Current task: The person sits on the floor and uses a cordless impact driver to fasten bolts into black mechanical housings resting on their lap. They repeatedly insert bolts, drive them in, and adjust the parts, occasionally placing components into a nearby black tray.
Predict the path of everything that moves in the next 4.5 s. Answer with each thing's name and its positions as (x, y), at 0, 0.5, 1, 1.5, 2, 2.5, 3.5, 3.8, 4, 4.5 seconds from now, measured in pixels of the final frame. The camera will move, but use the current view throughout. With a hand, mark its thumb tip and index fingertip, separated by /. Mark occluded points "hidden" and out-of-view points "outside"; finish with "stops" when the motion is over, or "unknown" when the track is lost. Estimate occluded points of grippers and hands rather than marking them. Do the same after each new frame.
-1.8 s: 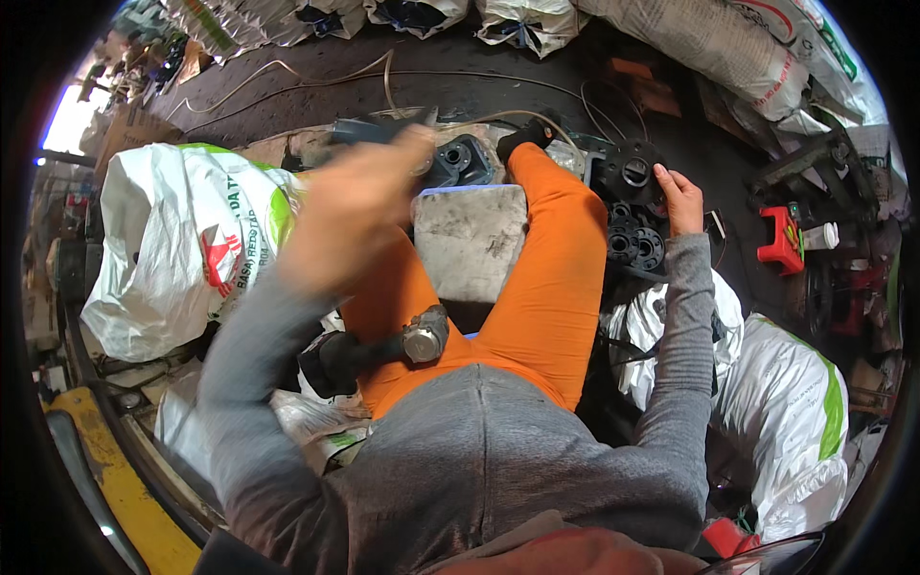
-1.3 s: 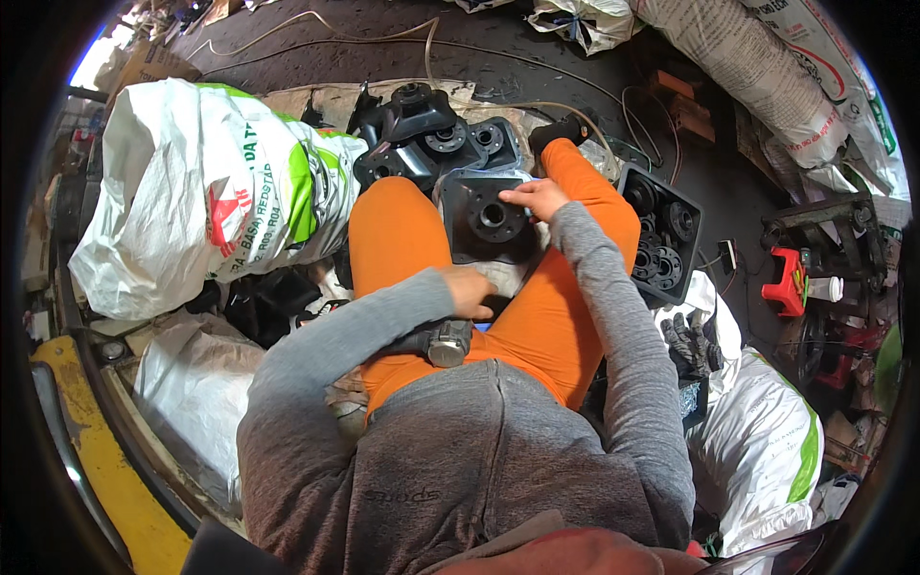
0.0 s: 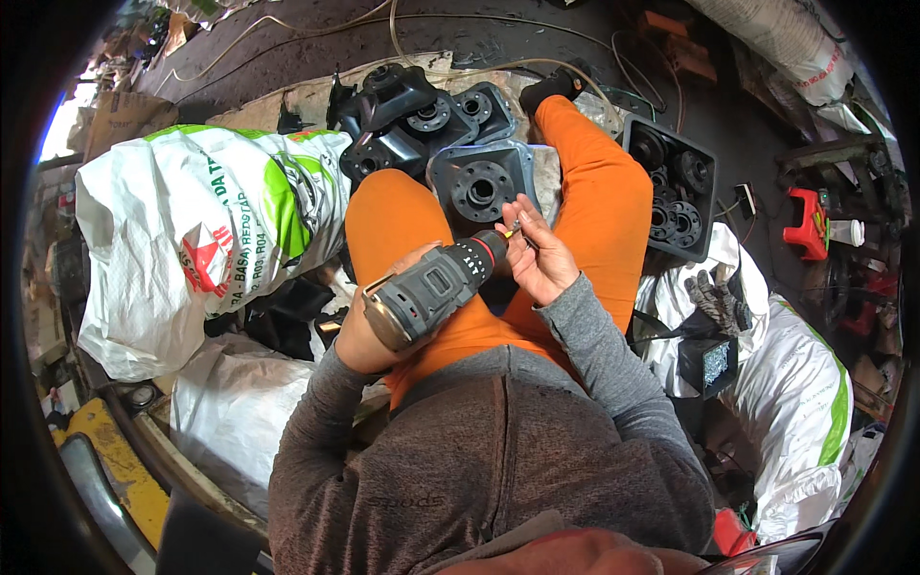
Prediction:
grey cordless drill: (428, 289) (409, 291) (423, 310) (382, 256) (386, 216) (375, 192) (402, 199) (411, 179) (383, 177) (433, 281)
handful of small silver screws: (519, 230) (516, 224) (504, 230) hidden hidden hidden hidden hidden hidden (541, 237)
left hand: (440, 316)/(442, 260) (430, 314)/(430, 255) (422, 311)/(436, 257) (389, 264)/(406, 226) (398, 234)/(402, 188) (384, 220)/(388, 193) (405, 214)/(410, 180) (417, 210)/(415, 185) (411, 227)/(414, 196) (460, 312)/(471, 261)
right hand: (525, 216)/(519, 197) (522, 211)/(517, 193) (513, 215)/(501, 203) (511, 196)/(510, 201) (501, 186)/(499, 193) (487, 169)/(486, 179) (489, 189)/(499, 195) (490, 185)/(501, 193) (500, 178)/(514, 174) (549, 214)/(528, 197)

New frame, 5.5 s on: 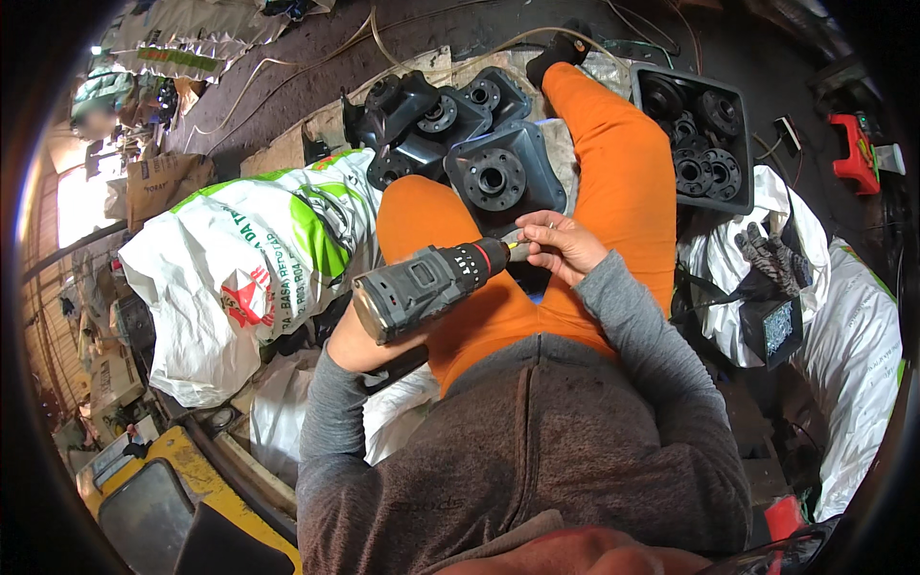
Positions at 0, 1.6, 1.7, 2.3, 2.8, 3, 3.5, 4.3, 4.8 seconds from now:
grey cordless drill: (423, 287) (466, 228) (465, 228) (446, 289) (434, 287) (430, 289) (440, 310) (425, 230) (431, 235)
left hand: (432, 329)/(436, 276) (446, 262)/(456, 221) (444, 262)/(453, 221) (456, 324)/(454, 278) (451, 326)/(450, 285) (441, 327)/(444, 279) (441, 328)/(449, 275) (417, 265)/(423, 229) (428, 263)/(437, 217)
right hand: (530, 227)/(520, 223) (505, 218)/(508, 234) (504, 217)/(507, 232) (544, 219)/(521, 210) (541, 229)/(516, 232) (537, 234)/(512, 241) (527, 236)/(503, 244) (517, 195)/(513, 208) (516, 199)/(516, 215)

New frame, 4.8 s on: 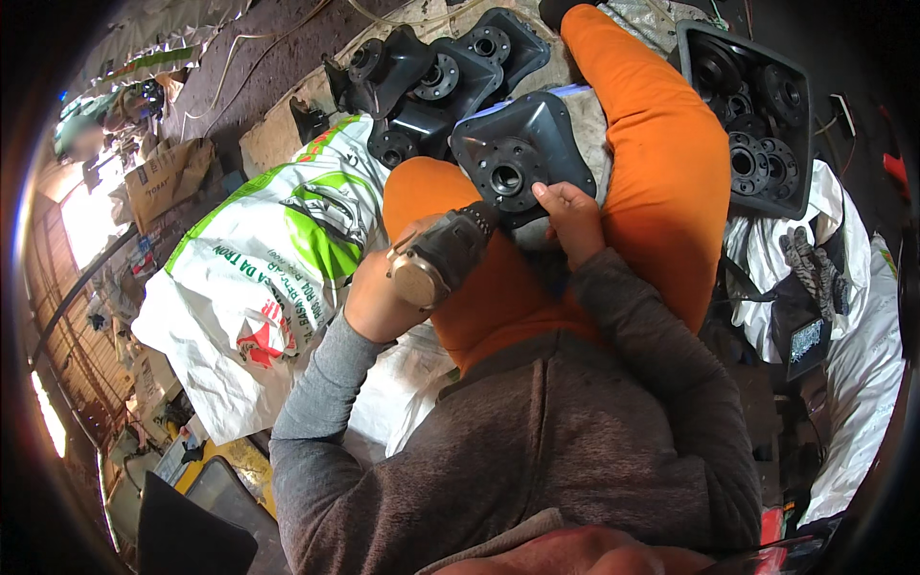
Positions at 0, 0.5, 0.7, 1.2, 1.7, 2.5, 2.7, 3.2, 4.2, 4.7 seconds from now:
grey cordless drill: (437, 256) (426, 260) (463, 291) (455, 292) (444, 290) (475, 308) (442, 263) (427, 188) (456, 204) (478, 313)
black horn-shaped housing: (520, 158) (520, 151) (519, 150) (519, 150) (519, 150) (519, 150) (519, 150) (522, 150) (520, 143) (331, 215)
round black flange with holes: (509, 175) (511, 160) (506, 170) (506, 170) (506, 170) (506, 170) (506, 170) (507, 171) (517, 162) (373, 264)
handful of small silver screws: hidden hidden (568, 242) (561, 247) (558, 245) (544, 227) (559, 208) hidden hidden hidden
left hand: (437, 286)/(441, 236) (443, 326)/(438, 283) (469, 351)/(468, 306) (469, 360)/(463, 319) (461, 355)/(454, 313) (460, 342)/(458, 292) (449, 310)/(447, 265) (429, 239)/(425, 198) (458, 266)/(456, 200) (455, 419)/(438, 392)
right hand: (535, 186)/(536, 202) (554, 171)/(543, 178) (580, 196)/(539, 205) (565, 217)/(527, 218) (551, 215)/(537, 214) (540, 197)/(533, 203) (553, 175)/(543, 177) (528, 172)/(531, 174) (532, 165)/(535, 162) (404, 249)/(386, 243)

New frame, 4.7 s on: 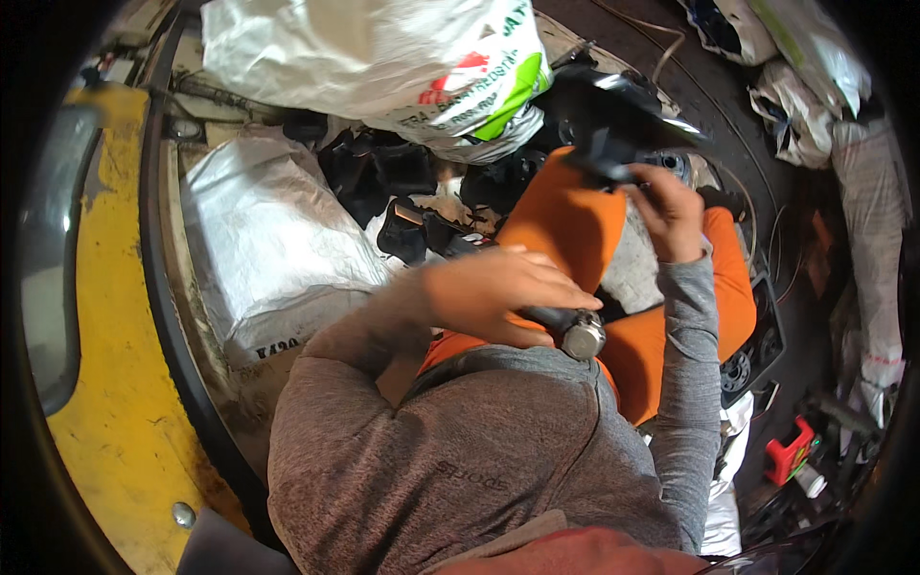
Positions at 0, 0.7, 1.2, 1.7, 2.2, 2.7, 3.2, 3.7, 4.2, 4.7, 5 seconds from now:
grey cordless drill: (561, 328) (561, 328) (561, 328) (561, 328) (561, 328) (596, 288) (678, 293) (672, 278) stops
black horn-shaped housing: (618, 118) outside hidden hidden hidden hidden hidden hidden hidden hidden hidden
black horn-shaped housing: hidden hidden hidden (689, 208) (650, 237) stops
round black flange with holes: hidden hidden (726, 369) (750, 370) (661, 236) stops
handful of small silver screws: hidden hidden hidden hidden hidden hidden (669, 296) (654, 285) (645, 273) stops
left hand: (537, 336)/(592, 297) (427, 6)/outside outside (651, 214)/(693, 220) (569, 291)/(586, 264) (550, 303)/(587, 265) (598, 312)/(643, 256) (587, 297)/(626, 257) (583, 290)/(616, 250) (585, 282)/(625, 244) (584, 280)/(621, 245)
right hand: (627, 191)/(627, 176) (598, 205)/(594, 195) (727, 393)/(726, 396) (750, 373)/(752, 381) (657, 266)/(663, 264) (670, 280)/(666, 259) (688, 292)/(677, 251) (678, 288)/(655, 270) (658, 273)/(651, 270) stops

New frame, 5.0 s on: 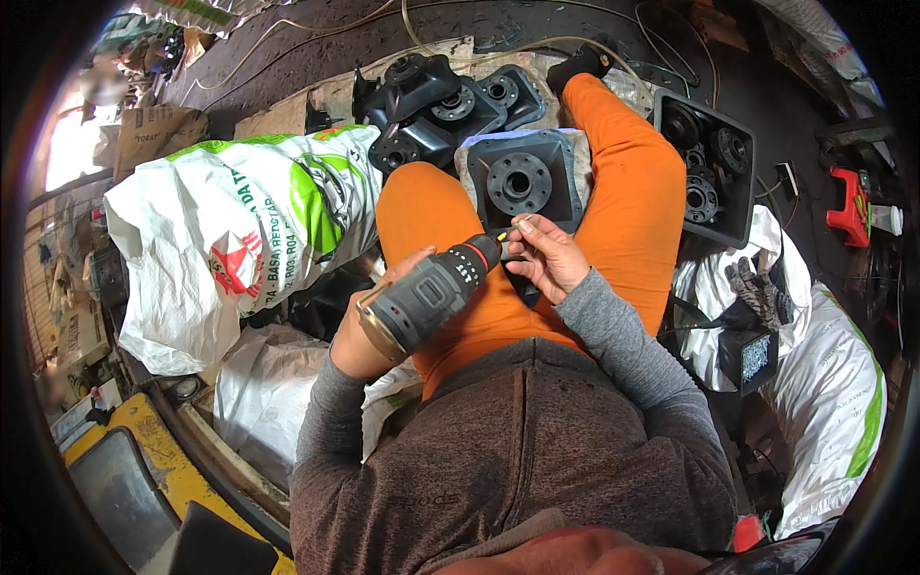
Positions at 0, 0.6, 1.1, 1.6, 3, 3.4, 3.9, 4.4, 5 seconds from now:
grey cordless drill: (425, 296) (414, 198) (428, 179) (433, 159) (460, 168) (433, 184) (473, 277) (464, 281) (447, 286)
handful of small silver screws: (517, 229) hidden hidden hidden hidden hidden (560, 235) (549, 250) (531, 254)
left hand: (434, 316)/(432, 266) (427, 240)/(421, 203) (423, 225)/(426, 184) (430, 208)/(430, 176) (447, 212)/(449, 179) (442, 232)/(443, 199) (467, 317)/(477, 271) (456, 327)/(467, 281) (433, 317)/(446, 266)
right hand: (527, 224)/(516, 223) (541, 190)/(543, 198) (529, 169)/(529, 177) (523, 161)/(524, 171) (531, 184)/(541, 189) (545, 171)/(560, 165) (559, 239)/(569, 182) (549, 257)/(545, 192) (526, 256)/(514, 192)

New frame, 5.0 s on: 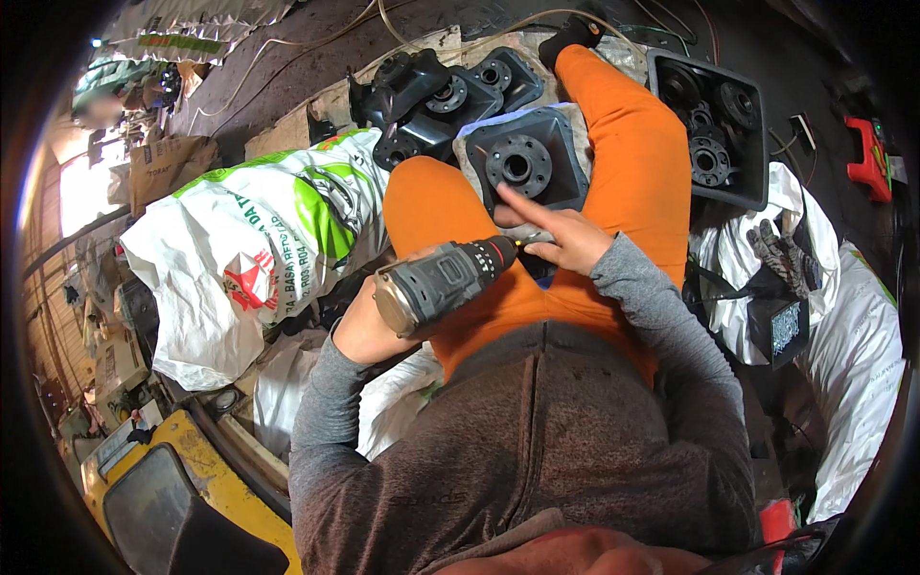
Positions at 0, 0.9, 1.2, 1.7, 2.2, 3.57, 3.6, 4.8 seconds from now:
grey cordless drill: (438, 283) (455, 218) (456, 217) (440, 242) (454, 270) (474, 288) (475, 292) (486, 212)
small silver screws: hidden hidden hidden hidden (779, 308) (576, 213) (575, 214) hidden
left hand: (437, 312)/(443, 261) (439, 244)/(454, 201) (443, 246)/(452, 207) (443, 281)/(446, 245) (459, 306)/(455, 277) (483, 306)/(485, 252) (483, 307)/(484, 252) (471, 237)/(487, 195)
right hand: (531, 241)/(508, 178) (534, 169)/(533, 156) (534, 171)/(533, 154) (585, 169)/(593, 141) (772, 305)/(780, 300) (587, 205)/(579, 196) (585, 204)/(577, 196) (519, 232)/(525, 204)

